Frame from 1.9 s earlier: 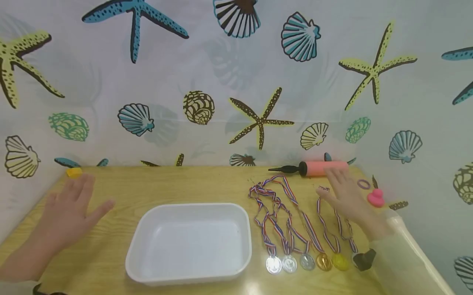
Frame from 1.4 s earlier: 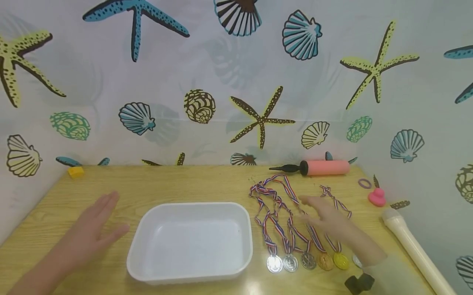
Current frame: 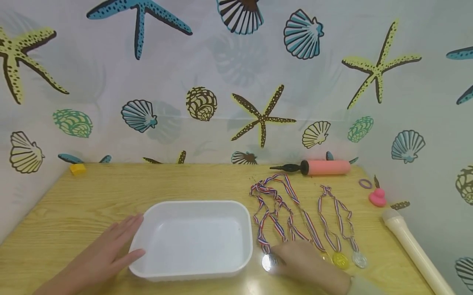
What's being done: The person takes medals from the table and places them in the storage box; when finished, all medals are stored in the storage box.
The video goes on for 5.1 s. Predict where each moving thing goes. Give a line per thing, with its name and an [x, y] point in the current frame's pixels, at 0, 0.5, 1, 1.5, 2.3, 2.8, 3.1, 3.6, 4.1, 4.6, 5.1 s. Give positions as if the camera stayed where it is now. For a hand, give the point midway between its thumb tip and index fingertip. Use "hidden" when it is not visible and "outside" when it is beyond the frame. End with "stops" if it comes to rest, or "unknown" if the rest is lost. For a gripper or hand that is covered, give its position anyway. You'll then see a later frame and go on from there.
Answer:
silver medal with striped ribbon: [270, 262] [269, 261] [276, 248] [282, 189] [238, 124] [168, 185] [154, 177] [156, 197] [163, 239] [156, 255] [155, 261]
right hand: [259, 253] [255, 251] [260, 233] [269, 183] [232, 124] [170, 177] [157, 172] [156, 190] [164, 226] [158, 239] [157, 245]

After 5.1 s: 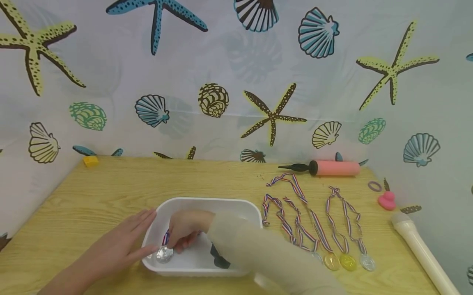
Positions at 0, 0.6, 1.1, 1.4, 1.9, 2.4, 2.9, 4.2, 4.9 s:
silver medal with striped ribbon: [297, 261] [297, 261] [297, 261] [297, 261] [297, 261] [295, 259] [297, 263] [296, 241] [296, 183]
right hand: [166, 238] [169, 226] [199, 195] [240, 197] [274, 220] [279, 244] [278, 250] [282, 229] [284, 177]

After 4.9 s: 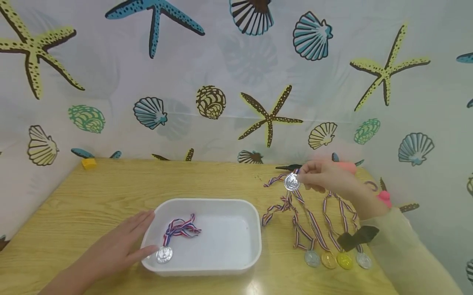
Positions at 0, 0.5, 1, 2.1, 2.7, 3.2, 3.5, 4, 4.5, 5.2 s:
silver medal with striped ribbon: [292, 182] [279, 146] [252, 120] [178, 211] [184, 240] [183, 251] [182, 253] stops
right hand: [281, 177] [271, 145] [247, 122] [179, 199] [182, 224] [180, 233] [180, 236] [179, 237] [183, 227] [229, 197]

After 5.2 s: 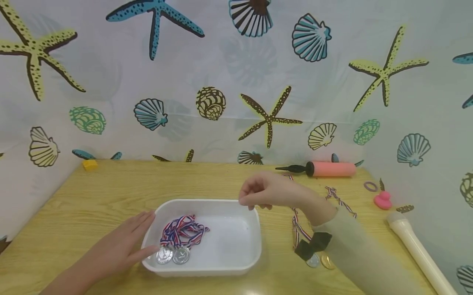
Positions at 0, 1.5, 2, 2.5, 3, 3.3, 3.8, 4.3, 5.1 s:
silver medal with striped ribbon: [313, 261] [312, 257] [311, 254] [312, 256] [312, 251] [313, 242] [310, 220] [301, 191] [226, 186]
right hand: [229, 198] [293, 247] [292, 244] [293, 244] [294, 236] [295, 229] [295, 210] [286, 185] [219, 179]

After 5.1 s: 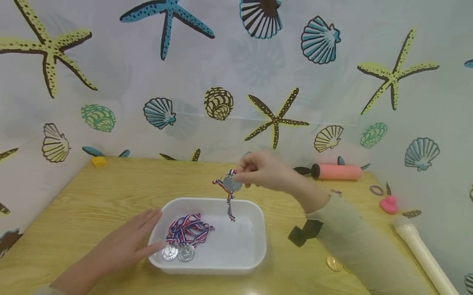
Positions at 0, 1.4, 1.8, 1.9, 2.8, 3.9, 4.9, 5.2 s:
silver medal with striped ribbon: [232, 183] [206, 253] stops
right hand: [226, 176] [202, 236] [203, 237] [203, 237] [203, 236] [287, 218] [313, 247] [312, 249]

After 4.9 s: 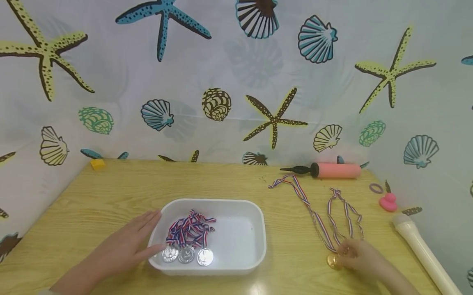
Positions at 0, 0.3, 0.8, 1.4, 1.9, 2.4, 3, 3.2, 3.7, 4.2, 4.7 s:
gold medal with striped ribbon: [334, 261] [332, 261] [328, 261] [327, 261] [326, 243] [324, 216] [315, 158] [313, 142] [286, 98] [237, 143] [233, 159]
right hand: [313, 247] [312, 249] [308, 250] [309, 248] [311, 233] [307, 208] [298, 155] [296, 141] [275, 104] [231, 140] [225, 156]

